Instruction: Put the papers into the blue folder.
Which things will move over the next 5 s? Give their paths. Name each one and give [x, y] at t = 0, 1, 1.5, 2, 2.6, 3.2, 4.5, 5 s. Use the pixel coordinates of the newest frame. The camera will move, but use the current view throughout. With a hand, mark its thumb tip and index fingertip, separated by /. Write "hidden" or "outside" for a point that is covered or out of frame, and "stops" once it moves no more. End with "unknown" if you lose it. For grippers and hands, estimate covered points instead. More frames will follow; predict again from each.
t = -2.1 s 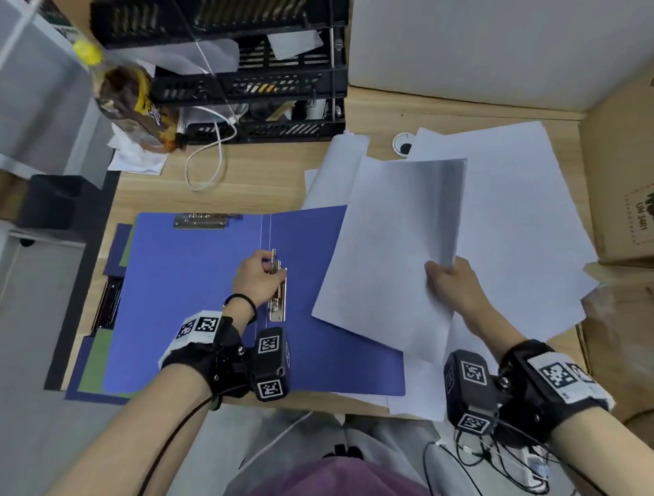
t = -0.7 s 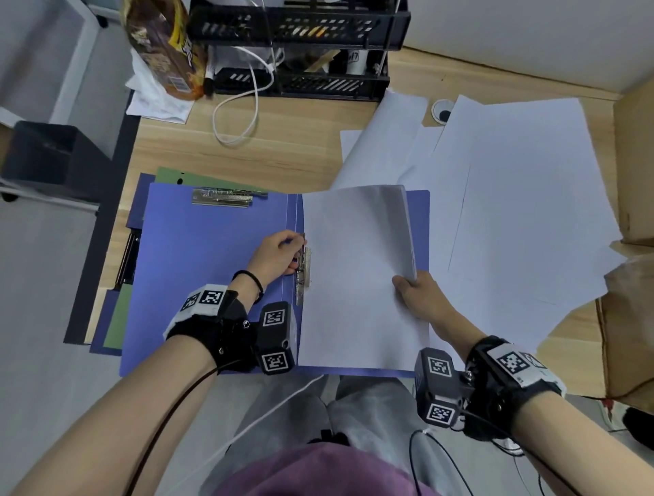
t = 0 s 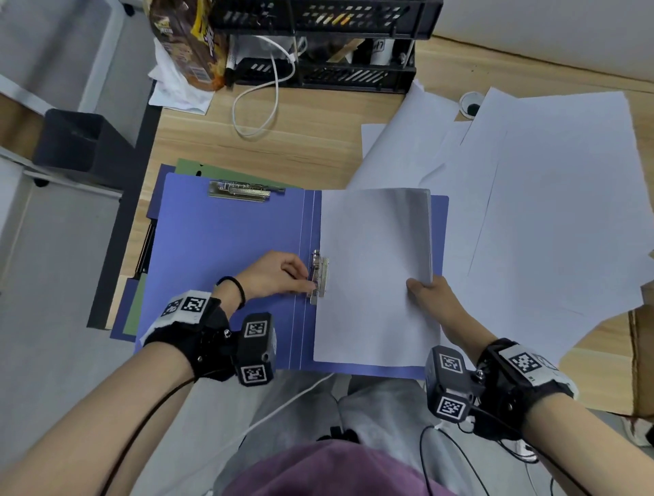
thin stack of white paper: [374, 276] [381, 278] [395, 274] stops
curled white sheets: [404, 143] [404, 143] [410, 141] [401, 140] [477, 56] [349, 236] [282, 305] [281, 265]
left hand: [315, 287]/[310, 278] [333, 247]/[327, 246] [349, 237]/[340, 223] [351, 238]/[339, 224] [344, 233]/[340, 235] [303, 243]/[317, 225] [259, 289]/[258, 285] [240, 260]/[241, 252]
right hand: [411, 282]/[405, 288] [437, 256]/[438, 249] [413, 181]/[436, 173] [391, 161]/[396, 158] [439, 114]/[439, 104] [411, 263]/[412, 268] [332, 263]/[321, 264] [348, 259]/[356, 257]

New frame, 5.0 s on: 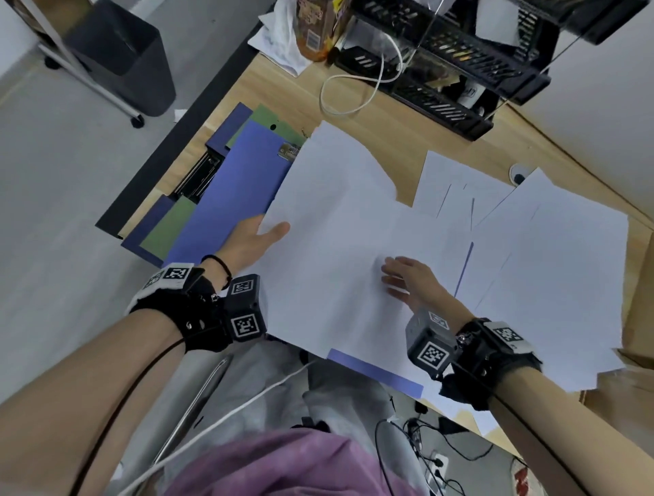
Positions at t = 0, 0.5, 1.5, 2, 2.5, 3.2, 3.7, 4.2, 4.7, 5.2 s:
curled white sheets: [322, 240] [330, 233] [311, 218] stops
bunch of loose white sheets: [547, 276] [547, 276] [547, 276] [547, 276] [547, 276] [521, 274] [511, 272] [512, 284] [625, 212] [644, 92]
left hand: [289, 221]/[286, 214] [286, 219]/[282, 223] [471, 278]/[457, 284] [471, 259]/[445, 280] [477, 267]/[447, 279] [476, 265]/[449, 277] [476, 264]/[448, 277] [477, 265]/[449, 277] [461, 267]/[457, 276] [474, 230]/[469, 223]
right hand: [382, 259]/[386, 261] [374, 259]/[386, 256] [504, 311]/[497, 308] [510, 281]/[510, 278] [542, 297]/[556, 292] [558, 294]/[598, 305] [544, 299]/[573, 300] [560, 317]/[574, 314] outside outside

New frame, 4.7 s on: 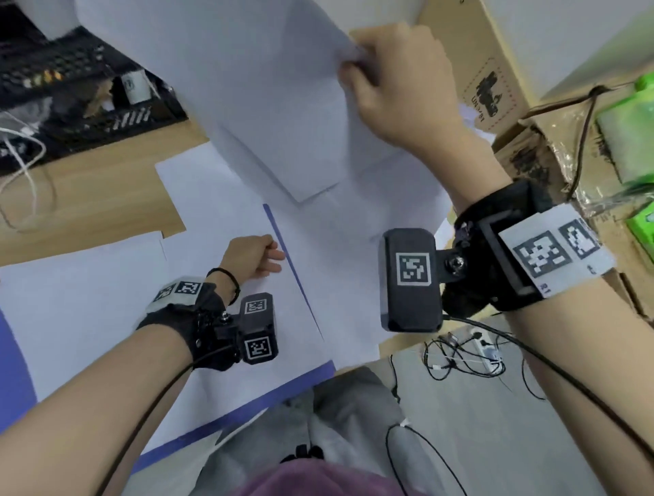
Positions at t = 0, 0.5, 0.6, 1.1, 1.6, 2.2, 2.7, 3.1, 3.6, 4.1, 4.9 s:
bunch of loose white sheets: [276, 97] outside outside [152, 150] [301, 230] [310, 250] [299, 186] [279, 165] [345, 211] [348, 225] [218, 179]
left hand: [272, 238]/[278, 246] [211, 221]/[212, 213] [178, 222]/[183, 216] [64, 225]/[106, 231] [188, 273]/[180, 265] [194, 272]/[191, 264] [208, 196]/[209, 188] [220, 194]/[193, 189] [245, 243]/[250, 251] [196, 245]/[202, 256] [185, 312]/[187, 317]
right hand: [357, 66]/[364, 75] [164, 8]/[194, 39] outside/[98, 23] [289, 113]/[297, 92] [368, 255]/[370, 258] [365, 237]/[351, 236] [341, 183]/[337, 180] [318, 171]/[308, 166] [397, 208]/[385, 208] [404, 218]/[397, 214] [283, 125]/[274, 144]

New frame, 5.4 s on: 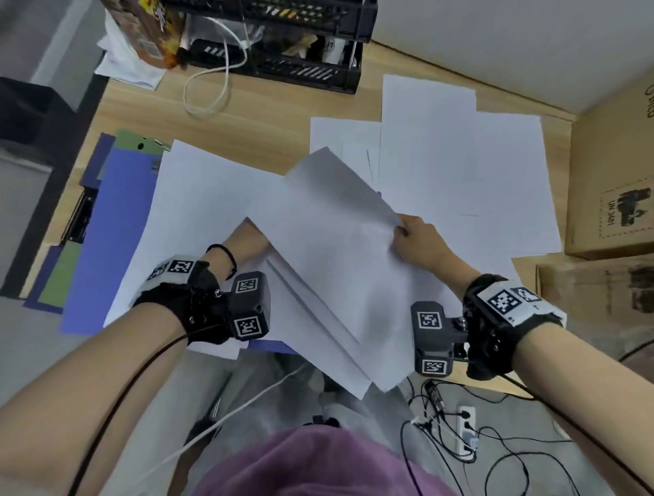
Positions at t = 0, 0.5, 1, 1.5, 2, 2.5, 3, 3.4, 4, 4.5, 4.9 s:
bunch of loose white sheets: [337, 266] [359, 215] [377, 219] [309, 266] [315, 275] [327, 288] [328, 283] [323, 271] [356, 257] [378, 219] [379, 177]
left hand: [274, 240]/[272, 235] [240, 230]/[246, 226] [280, 219]/[278, 230] [279, 246]/[272, 232] [270, 245]/[267, 241] [265, 226]/[256, 249] [263, 212]/[274, 242] [277, 211]/[271, 231] [313, 216]/[307, 213] [316, 185]/[304, 176] [312, 193]/[306, 184]
right hand: [405, 232]/[397, 240] [421, 196]/[417, 207] [429, 200]/[429, 213] [351, 240]/[352, 248] [369, 241]/[369, 249] [388, 255]/[382, 259] [392, 247]/[390, 253] [354, 240]/[351, 238] [374, 237]/[370, 219] [404, 229]/[402, 214] [409, 220]/[405, 205]

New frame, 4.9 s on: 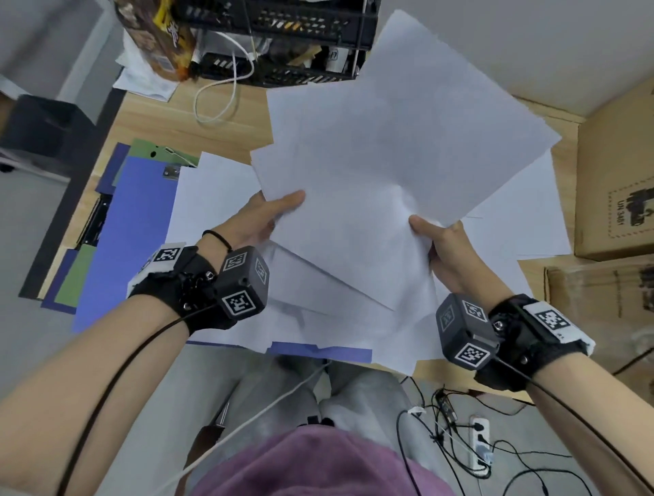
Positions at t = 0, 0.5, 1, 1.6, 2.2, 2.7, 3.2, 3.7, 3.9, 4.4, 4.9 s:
curled white sheets: [215, 220] [215, 220] [215, 220] [215, 220] [215, 220] [234, 231] [254, 244] [275, 257] [337, 204] [377, 205] [384, 209]
bunch of loose white sheets: [378, 179] [411, 43] [336, 177] [351, 206] [324, 223] [235, 245] [235, 246] [275, 256] [336, 206] [384, 211] [392, 216]
left hand: [312, 194]/[308, 187] [308, 129]/[312, 90] [279, 168]/[278, 139] [297, 212]/[305, 193] [257, 228]/[270, 217] [171, 227]/[176, 227] [186, 218]/[187, 203] [244, 228]/[242, 211] [307, 192]/[296, 171] [346, 214]/[338, 180] [341, 214]/[325, 176]
right hand: [408, 220]/[405, 206] [423, 162]/[428, 115] [390, 216]/[374, 173] [407, 220]/[399, 177] [388, 235]/[374, 226] [303, 245]/[298, 247] [280, 257]/[303, 247] [312, 255]/[307, 239] [382, 220]/[376, 196] [417, 243]/[414, 207] [430, 219]/[427, 191]

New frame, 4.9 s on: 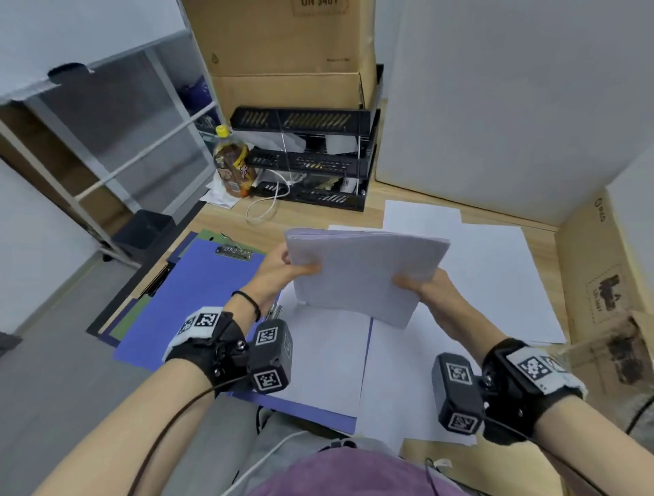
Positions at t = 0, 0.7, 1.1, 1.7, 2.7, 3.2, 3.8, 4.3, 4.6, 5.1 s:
blue folder: [235, 317] [235, 317] [235, 317] [235, 317] [235, 317] [235, 317] [204, 302] [217, 303] [319, 322] [315, 321]
thin stack of white paper: [325, 353] [325, 353] [325, 353] [325, 353] [325, 353] [325, 353] [325, 353] [295, 285] [313, 281] [321, 288]
curled white sheets: [363, 274] [367, 267] [346, 309] [370, 234] [312, 219] [232, 272] [220, 308] [237, 309] [244, 309] [239, 311]
bunch of loose white sheets: [363, 274] [367, 267] [346, 311] [369, 237] [315, 221] [236, 275] [229, 314] [247, 316] [253, 317] [245, 319]
left hand: [321, 267]/[315, 243] [325, 253]/[328, 235] [334, 258]/[340, 250] [309, 227]/[307, 214] [293, 240]/[296, 240] [212, 283]/[207, 278] [177, 288]/[179, 275] [197, 295]/[182, 282] [210, 291]/[196, 282] [209, 272]/[207, 267]
right hand: [391, 277]/[392, 259] [395, 269]/[393, 259] [367, 286]/[375, 292] [418, 247]/[415, 236] [350, 258]/[352, 249] [289, 256]/[277, 265] [252, 296]/[252, 309] [272, 295]/[268, 305] [280, 297]/[276, 307] [276, 297]/[272, 300]

